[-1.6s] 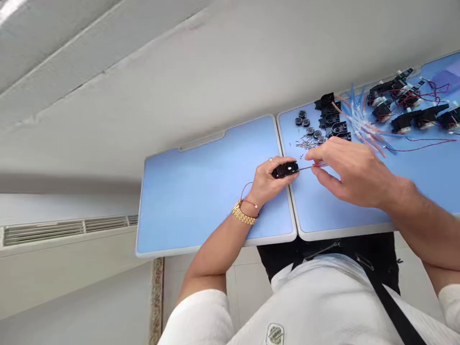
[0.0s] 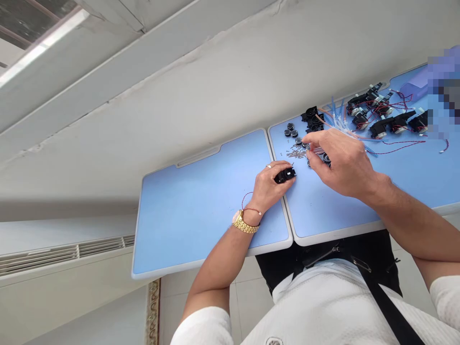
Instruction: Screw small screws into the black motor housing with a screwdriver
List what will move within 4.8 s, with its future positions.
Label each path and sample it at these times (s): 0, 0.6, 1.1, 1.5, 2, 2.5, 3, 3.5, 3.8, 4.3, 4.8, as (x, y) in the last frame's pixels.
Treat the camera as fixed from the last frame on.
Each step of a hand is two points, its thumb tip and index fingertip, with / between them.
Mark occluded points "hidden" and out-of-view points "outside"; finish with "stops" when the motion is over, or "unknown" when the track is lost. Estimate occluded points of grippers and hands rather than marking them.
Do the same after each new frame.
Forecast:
small clear and red screwdriver: (310, 151) (304, 159) (299, 168) (299, 170) (296, 173) (296, 173) (298, 172) stops
left hand: (293, 178)/(293, 169) (289, 180)/(283, 168) (294, 185)/(290, 174) (294, 186)/(291, 175) (295, 188)/(293, 178) stops
right hand: (312, 151)/(300, 146) (302, 158)/(308, 159) (302, 167)/(299, 173) (301, 168)/(299, 174) (297, 174)/(301, 180) (298, 173)/(297, 176) (301, 171)/(293, 173) (300, 171)/(292, 168) (300, 170)/(295, 173) (302, 172)/(293, 171) (300, 171)/(294, 169)

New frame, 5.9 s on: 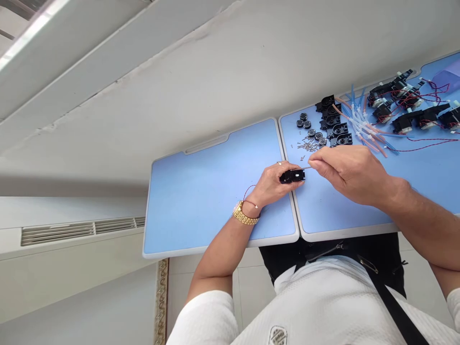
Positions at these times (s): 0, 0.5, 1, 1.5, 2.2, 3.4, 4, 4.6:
right hand: (314, 164)/(311, 166) (317, 164)/(305, 162) (315, 165)/(303, 158) (319, 161)/(308, 160) (315, 161)/(317, 163) (314, 172)/(314, 180) (317, 169)/(310, 167) (315, 166)/(310, 165)

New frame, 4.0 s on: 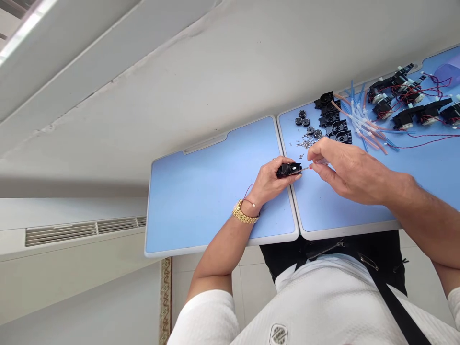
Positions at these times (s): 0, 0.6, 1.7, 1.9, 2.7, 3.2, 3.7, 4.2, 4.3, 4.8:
right hand: (316, 167)/(308, 165) (313, 164)/(308, 163) (314, 160)/(305, 158) (304, 163)/(304, 158) (312, 159)/(305, 159) (310, 159)/(305, 160) (310, 162)/(308, 161) (312, 166)/(304, 159) (308, 164)/(309, 161) (309, 160)/(311, 160)

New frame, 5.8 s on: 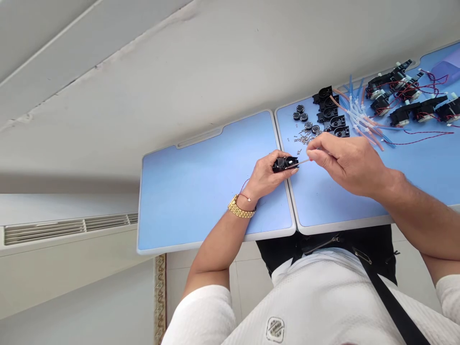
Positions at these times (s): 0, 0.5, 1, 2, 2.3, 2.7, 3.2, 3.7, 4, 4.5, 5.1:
black motor housing with red wire: (285, 164) (285, 164) (285, 164) (292, 165) (294, 160) (295, 160) (296, 158) (287, 165) stops
small clear and red screwdriver: (308, 160) (309, 160) (311, 158) (314, 144) (315, 142) (318, 137) (320, 135) (316, 150) stops
left hand: (299, 170)/(290, 162) (299, 170)/(290, 162) (299, 169)/(290, 161) (302, 169)/(299, 160) (305, 165)/(301, 157) (304, 164)/(302, 156) (303, 164)/(301, 153) (302, 172)/(294, 160) stops
right hand: (308, 153)/(309, 156) (308, 155)/(306, 157) (316, 156)/(304, 152) (319, 141)/(307, 135) (319, 139)/(307, 133) (322, 136)/(311, 129) (325, 133)/(314, 126) (319, 146)/(311, 142) (316, 148)/(308, 142) (316, 148)/(307, 144) (315, 152)/(304, 147)

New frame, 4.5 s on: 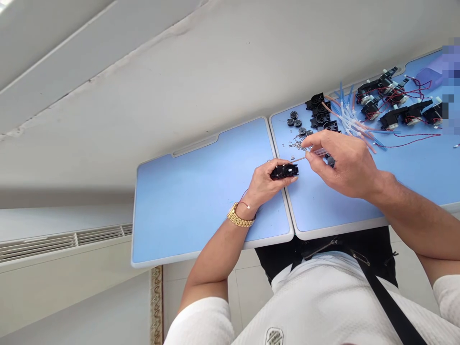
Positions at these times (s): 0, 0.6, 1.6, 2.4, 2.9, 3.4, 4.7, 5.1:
black motor housing with red wire: (285, 172) (285, 172) (285, 172) (285, 172) (286, 172) (290, 177) (293, 180) (289, 175)
small clear and red screwdriver: (308, 157) (308, 157) (308, 158) (308, 158) (304, 154) (299, 165) (301, 170) (303, 148)
left hand: (299, 178)/(292, 167) (299, 178)/(291, 167) (299, 178)/(293, 168) (298, 178)/(293, 168) (298, 179)/(294, 168) (301, 182)/(298, 170) (298, 186)/(298, 174) (295, 180)/(290, 171)
right hand: (310, 154)/(301, 150) (309, 157)/(298, 153) (309, 157)/(300, 154) (310, 156)/(299, 153) (307, 153)/(302, 160) (305, 169)/(296, 167) (299, 172)/(304, 178) (303, 155)/(304, 159)

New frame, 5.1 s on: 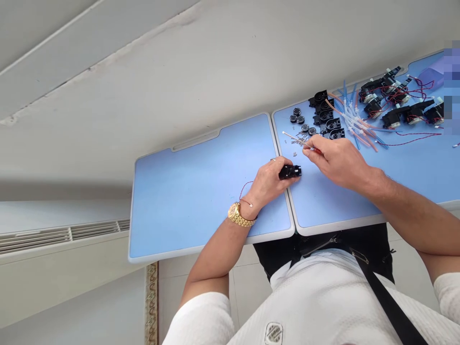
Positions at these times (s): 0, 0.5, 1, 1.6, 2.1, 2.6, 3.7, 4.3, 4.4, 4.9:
black motor housing with red wire: (290, 172) (284, 165) (285, 166) (287, 169) (287, 170) (289, 171) stops
small clear and red screwdriver: (305, 145) (310, 154) (316, 161) (307, 154) (306, 155) (304, 160) (307, 160) (304, 163) (306, 161) (307, 158)
left hand: (297, 177)/(292, 168) (299, 171)/(289, 163) (299, 174)/(292, 163) (302, 179)/(296, 165) (301, 179)/(296, 166) (302, 180)/(297, 168) stops
right hand: (306, 152)/(306, 155) (311, 142)/(316, 151) (305, 149)/(320, 157) (307, 149)/(308, 156) (307, 150)/(308, 158) (305, 160)/(308, 162) (311, 160)/(303, 159) (304, 162)/(308, 162) (308, 160)/(304, 162) (311, 160)/(301, 155)

